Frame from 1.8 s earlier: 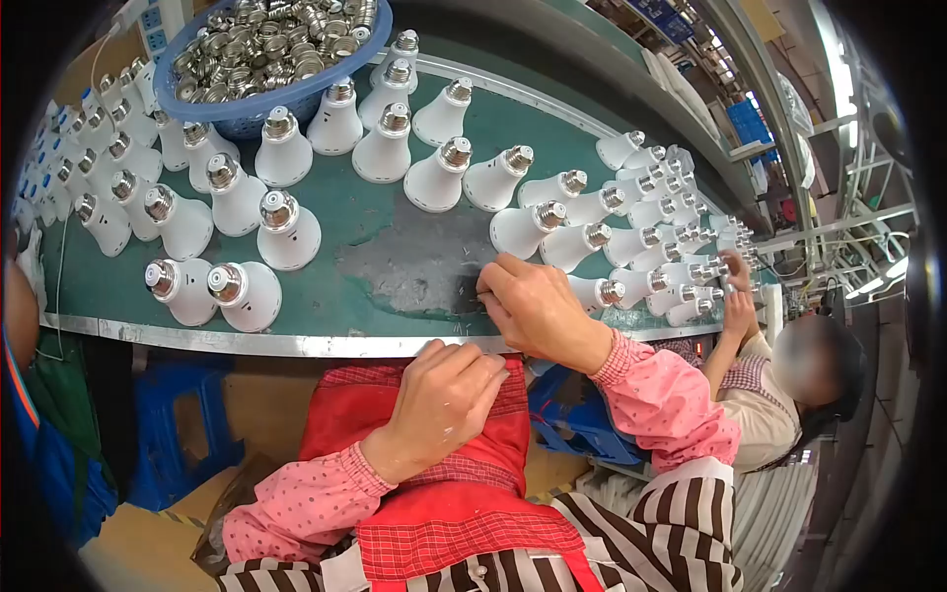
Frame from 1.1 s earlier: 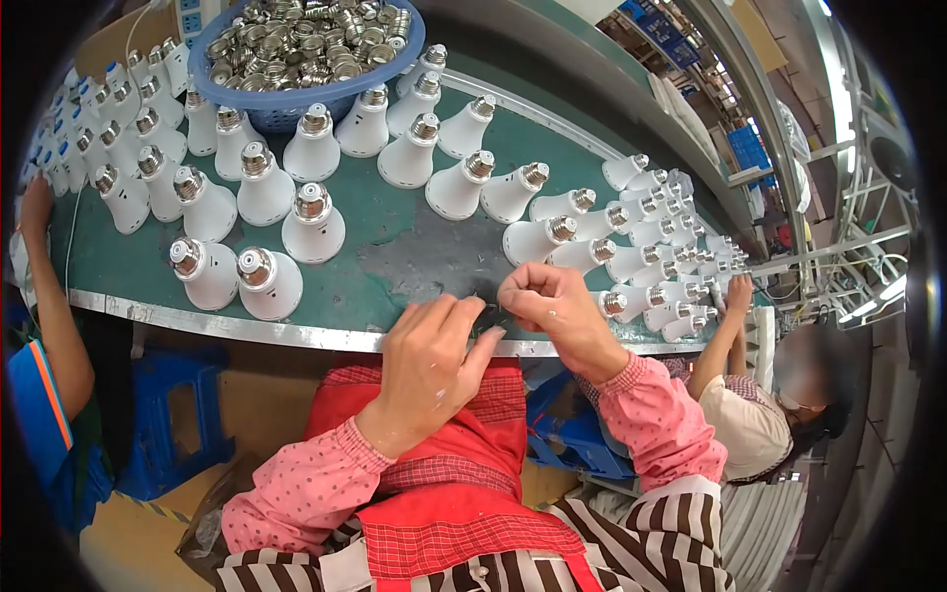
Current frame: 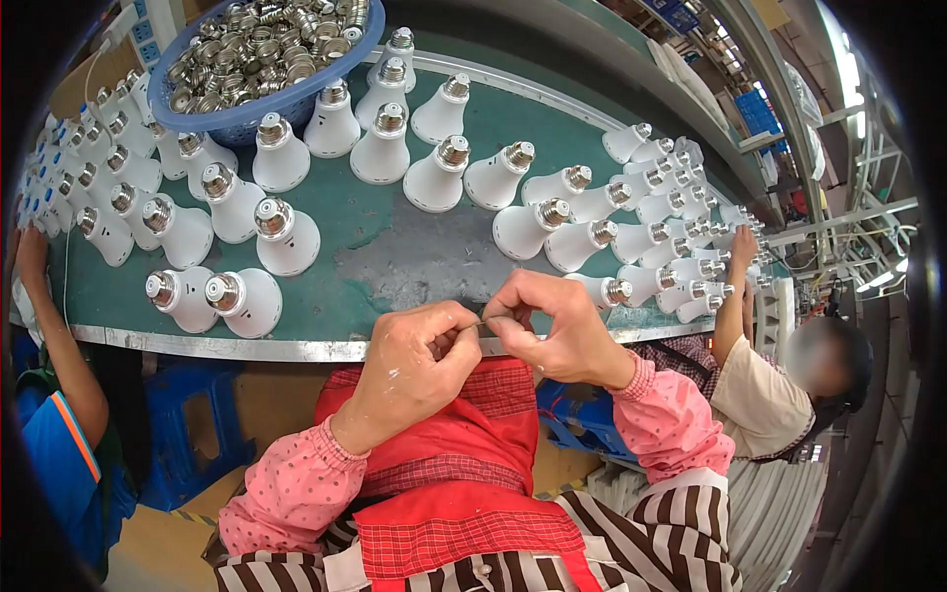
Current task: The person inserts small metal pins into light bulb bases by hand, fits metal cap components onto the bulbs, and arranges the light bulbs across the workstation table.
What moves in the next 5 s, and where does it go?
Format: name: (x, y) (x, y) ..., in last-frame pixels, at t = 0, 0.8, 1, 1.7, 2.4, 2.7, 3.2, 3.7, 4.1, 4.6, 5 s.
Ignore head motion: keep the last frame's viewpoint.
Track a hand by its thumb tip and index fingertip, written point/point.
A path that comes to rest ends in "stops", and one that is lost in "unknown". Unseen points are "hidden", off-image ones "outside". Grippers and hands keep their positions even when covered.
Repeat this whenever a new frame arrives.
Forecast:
white light bulb with metal base: (284, 238) (284, 238) (284, 238) (284, 238) (284, 238) (284, 238) (370, 232) (426, 269) (425, 271) (428, 269) (432, 266)
small metal pin: (482, 324) (466, 348) (475, 347) (473, 341) (460, 344) (453, 339) (464, 279) (437, 246) hidden hidden hidden
left hand: (470, 333)/(469, 339) (452, 349)/(447, 362) (466, 358)/(460, 369) (465, 354)/(472, 360) (455, 357)/(451, 371) (427, 351)/(418, 330) (367, 250)/(357, 200) (438, 283)/(430, 243) stops
right hand: (499, 325)/(498, 318) (485, 369)/(490, 356) (488, 354)/(494, 341) (483, 344)/(480, 334) (478, 350)/(481, 340) (468, 336)/(466, 330) (476, 291)/(482, 286) (451, 257)/(455, 244) (452, 279)/(446, 255) (450, 275)/(443, 255) (452, 255)/(443, 243)

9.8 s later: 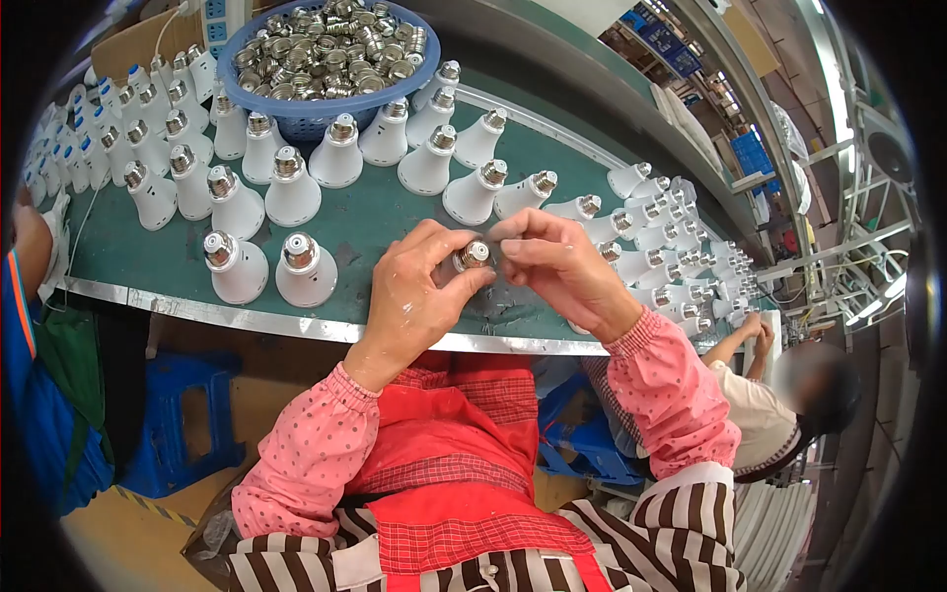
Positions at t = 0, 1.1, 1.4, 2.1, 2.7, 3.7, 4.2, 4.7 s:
white light bulb with metal base: (463, 262) (449, 230) stops
left hand: (486, 277)/(473, 246) (434, 267)/(434, 242) (439, 279)/(442, 265) (436, 282)/(442, 269) (497, 308)/(496, 305) (479, 324)/(471, 330) (493, 339)/(486, 344) (494, 327)/(490, 333)
right hand: (509, 247)/(499, 236) (516, 305)/(510, 294) (520, 308)/(512, 295) (512, 305)/(510, 293) (520, 302)/(523, 296) (525, 323)/(525, 316) (513, 337)/(518, 328) (512, 324)/(513, 314)

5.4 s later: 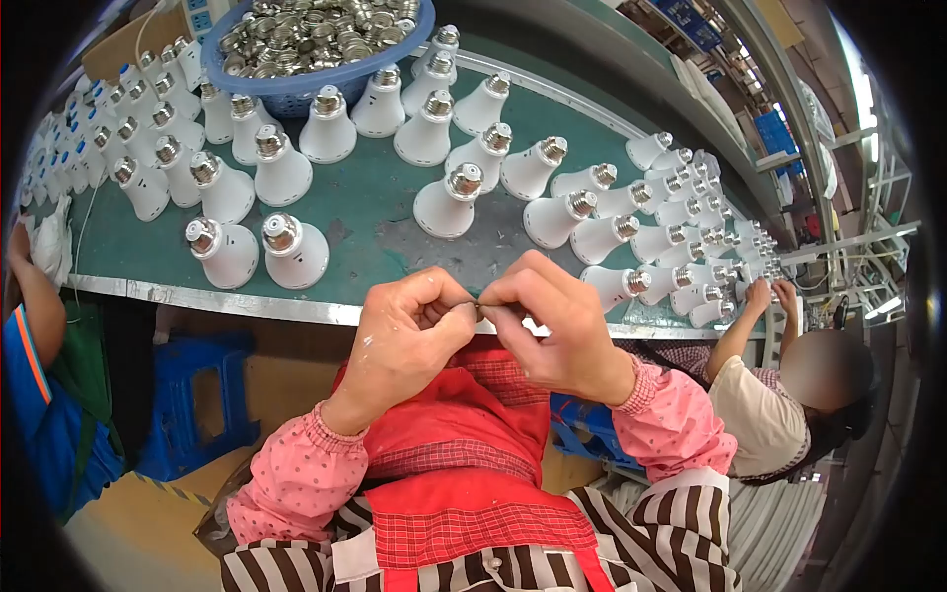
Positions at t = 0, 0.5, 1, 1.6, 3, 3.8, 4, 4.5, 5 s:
white light bulb with metal base: (293, 249) (293, 249) (298, 247) (299, 246) (293, 248) (294, 247) (293, 247) (320, 240) (319, 240)
small metal pin: (476, 302) (349, 245) (270, 218) (264, 218) hidden hidden hidden hidden hidden
left hand: (468, 313)/(466, 322) (296, 278)/(251, 238) (293, 258)/(262, 212) (291, 257)/(262, 212) (289, 257)/(257, 212) (292, 257)/(264, 214) (293, 256)/(263, 214) (330, 241)/(288, 222) (331, 241)/(288, 221)
right hand: (498, 313)/(500, 303) (370, 253)/(364, 240) (286, 224)/(280, 213) (281, 221)/(271, 205) (258, 219)/(277, 210) (262, 214)/(272, 209) (263, 218)/(275, 208) (297, 207)/(302, 204) (299, 219)/(304, 210)

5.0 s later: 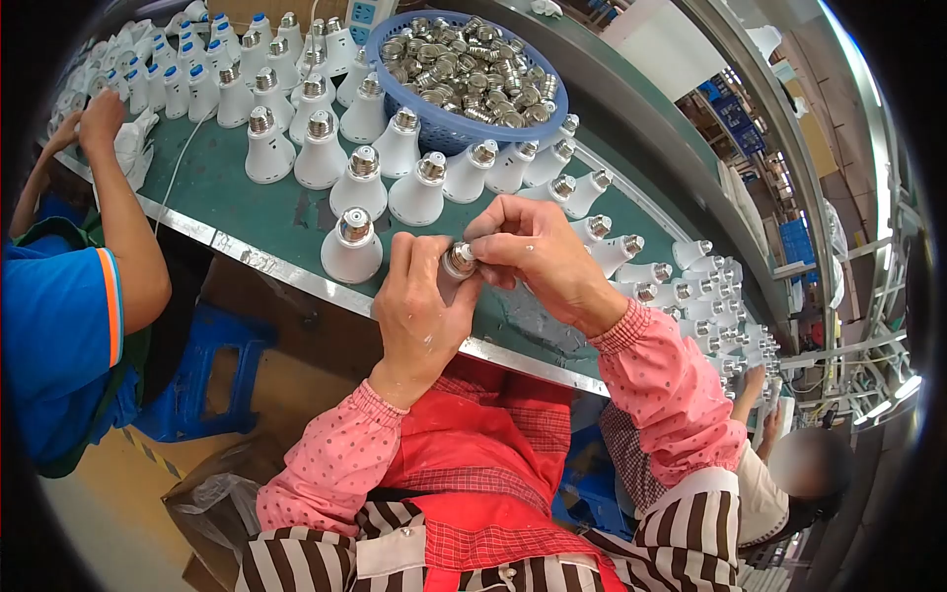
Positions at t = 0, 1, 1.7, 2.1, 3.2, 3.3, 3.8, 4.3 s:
left hand: (472, 273)/(450, 245) (473, 273)/(451, 248) (473, 272)/(451, 249) (473, 273)/(453, 248) (529, 347)/(543, 332) (557, 352)/(572, 335) (571, 355)/(565, 360) (576, 355)/(569, 358)
right hand: (476, 249)/(476, 242) (477, 253)/(476, 243) (472, 250)/(476, 243) (474, 246)/(474, 241) (582, 353)/(590, 341) (576, 360)/(588, 346) (591, 372)/(606, 364) (595, 368)/(610, 356)

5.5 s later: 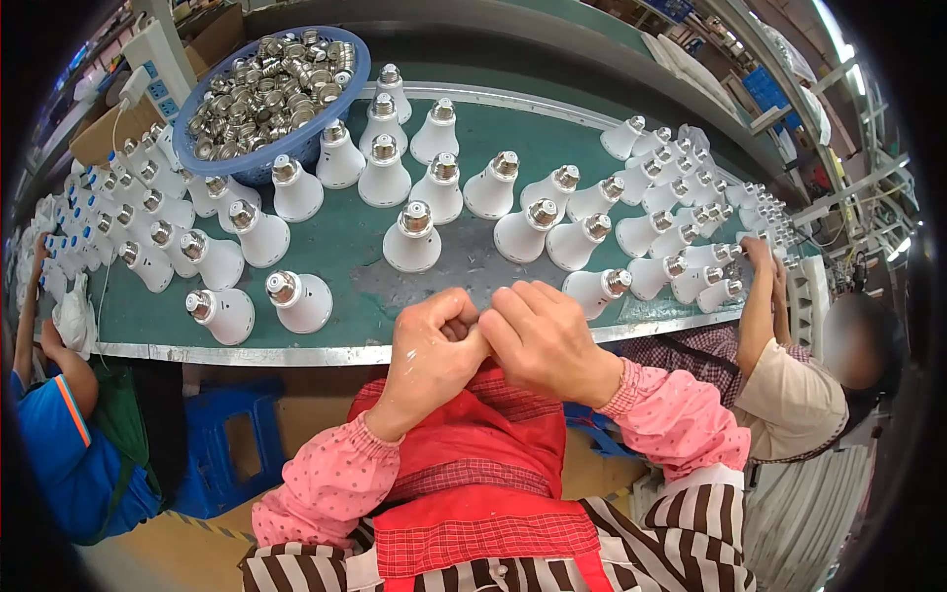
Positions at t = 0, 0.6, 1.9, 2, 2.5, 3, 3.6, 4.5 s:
small metal pin: hidden (482, 309) (382, 139) (380, 139) hidden hidden hidden hidden
left hand: (483, 326)/(473, 335) (474, 319)/(474, 324) (391, 165)/(373, 148) (389, 165)/(372, 147) (389, 166)/(371, 150) (389, 167)/(369, 153) stops
right hand: (498, 326)/(499, 325) (491, 314)/(493, 307) (394, 140)/(399, 131) (392, 143)/(396, 132) (396, 150)/(389, 135) (388, 144)/(390, 135) (372, 140)/(383, 142) (368, 139)/(380, 140)

